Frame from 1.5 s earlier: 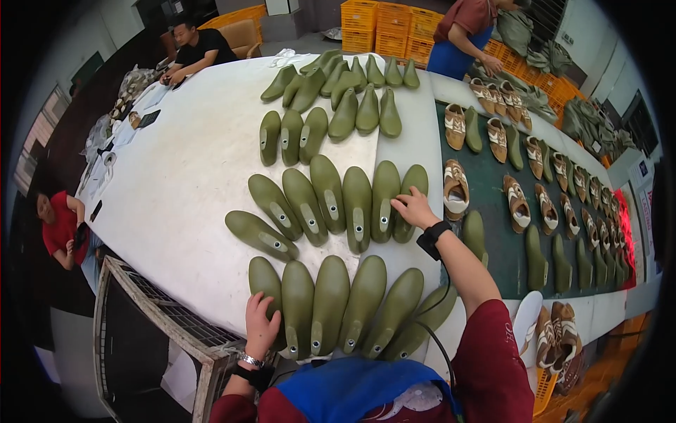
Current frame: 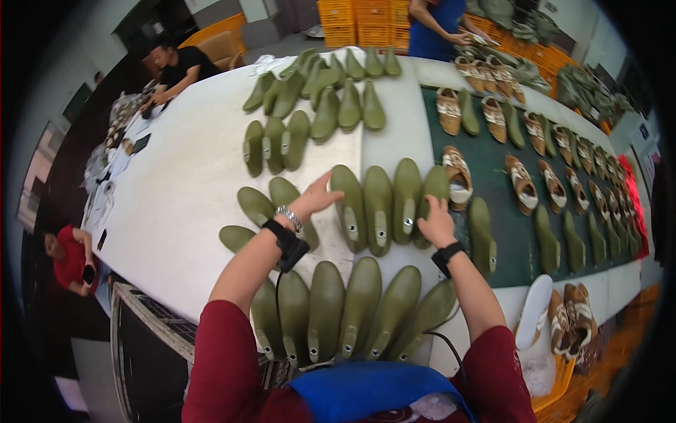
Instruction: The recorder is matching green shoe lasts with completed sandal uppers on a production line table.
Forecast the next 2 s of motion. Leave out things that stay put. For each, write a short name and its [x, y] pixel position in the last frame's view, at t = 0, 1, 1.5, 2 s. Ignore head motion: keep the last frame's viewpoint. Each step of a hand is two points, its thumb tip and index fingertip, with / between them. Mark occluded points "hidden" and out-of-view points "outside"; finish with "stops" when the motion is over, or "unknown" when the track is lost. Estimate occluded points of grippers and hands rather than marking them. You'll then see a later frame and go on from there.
pair of green shoe lasts: [286, 142] [294, 149] [315, 176] [321, 182]
left hand: [340, 192]/[328, 170] [292, 156]/[279, 165] [303, 177]/[290, 180] [319, 174]/[314, 184]

